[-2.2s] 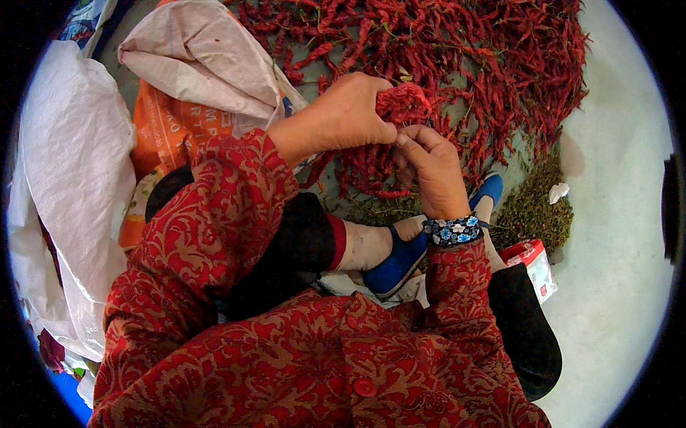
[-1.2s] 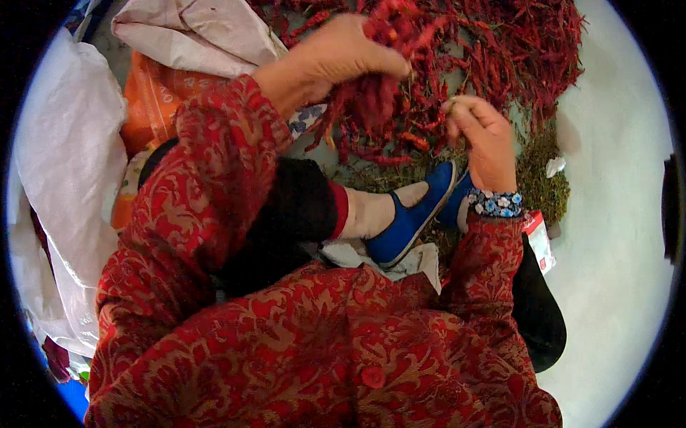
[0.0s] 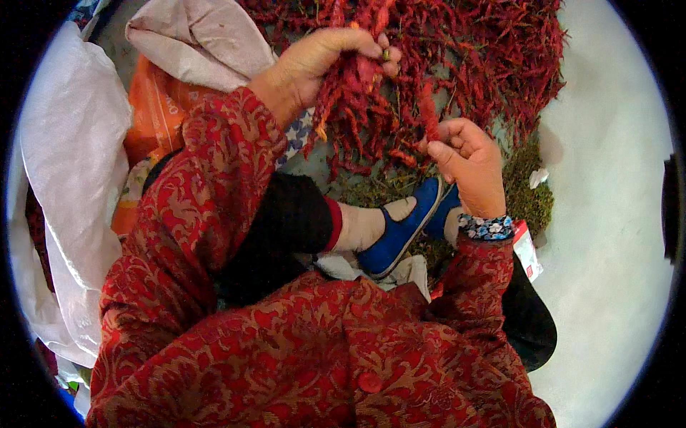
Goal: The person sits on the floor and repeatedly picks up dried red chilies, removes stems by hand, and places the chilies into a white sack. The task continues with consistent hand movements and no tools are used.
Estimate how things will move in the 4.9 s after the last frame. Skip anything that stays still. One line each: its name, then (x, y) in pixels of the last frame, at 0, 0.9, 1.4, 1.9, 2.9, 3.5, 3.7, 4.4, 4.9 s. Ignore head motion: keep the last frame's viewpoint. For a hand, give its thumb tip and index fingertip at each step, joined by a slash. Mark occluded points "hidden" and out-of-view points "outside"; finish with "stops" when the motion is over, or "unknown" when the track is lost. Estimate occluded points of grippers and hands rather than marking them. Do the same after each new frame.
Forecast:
bunch of dried red chilies: (356, 66) (371, 81) (366, 83) (367, 77) (346, 59) (336, 50) (339, 48) (336, 52) (341, 59)
dried red chili: (429, 110) (389, 96) (388, 96) (389, 84) hidden hidden hidden hidden hidden
left hand: (375, 49)/(385, 46) (398, 73)/(398, 68) (393, 68)/(396, 67) (390, 58)/(402, 69) (357, 23)/(360, 29) (348, 7)/(354, 17) (349, 10)/(355, 18) (352, 13)/(356, 22) (352, 20)/(355, 28)
right hand: (433, 144)/(435, 134) (400, 85)/(402, 84) (399, 112)/(402, 98) (393, 109)/(390, 109) (379, 179)/(386, 175) (372, 134)/(377, 131) (394, 122)/(399, 119) (375, 138)/(379, 127) (431, 125)/(425, 122)

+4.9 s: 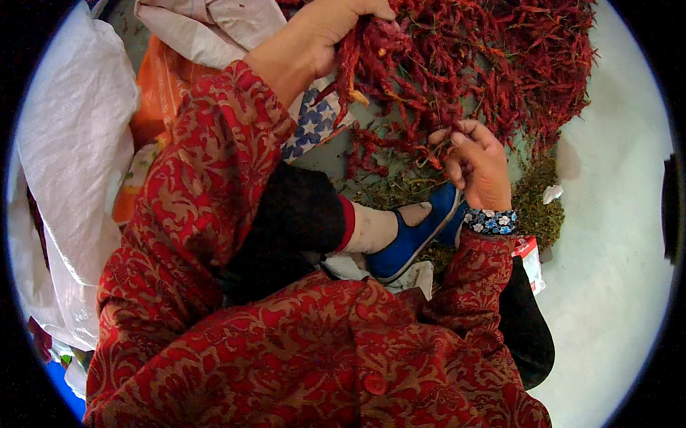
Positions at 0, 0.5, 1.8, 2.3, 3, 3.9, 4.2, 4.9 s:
bunch of dried red chilies: (372, 51) (408, 97) (410, 97) (419, 96) (398, 60) (329, 5) (317, 30) (375, 45)
dried red chili: (431, 156) (408, 124) (405, 131) (396, 133) hidden hidden hidden hidden
left hand: (388, 12)/(389, 20) (440, 104)/(432, 98) (432, 110)/(431, 96) (444, 123)/(454, 108) (442, 35)/(437, 32) outside outside (419, 30)/(408, 42)
right hand: (459, 133)/(453, 129) (440, 125)/(435, 116) (424, 117)/(416, 118) (446, 138)/(430, 144) (402, 182)/(397, 183) (435, 153)/(440, 146) (375, 156)/(384, 152) (470, 115)/(457, 108)

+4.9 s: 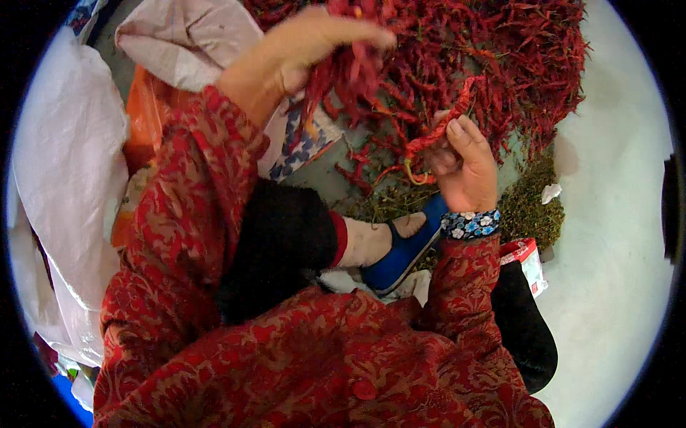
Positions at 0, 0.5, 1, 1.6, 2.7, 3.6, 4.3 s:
bunch of dried red chilies: (348, 59) (384, 95) (375, 87) (372, 84) (372, 125) (385, 78) (408, 112)
long dried red chili: (442, 125) (409, 98) hidden hidden hidden hidden hidden
left hand: (392, 39)/(383, 53) (411, 113)/(415, 97) (405, 87)/(406, 74) (400, 76)/(400, 57) (401, 114)/(407, 108) (384, 89)/(383, 66) (428, 129)/(431, 107)
right hand: (454, 123)/(441, 116) (420, 106)/(417, 98) (396, 118)/(381, 128) (387, 115)/(377, 127) (363, 179)/(381, 176) (368, 92)/(365, 98) (372, 125)/(366, 107)

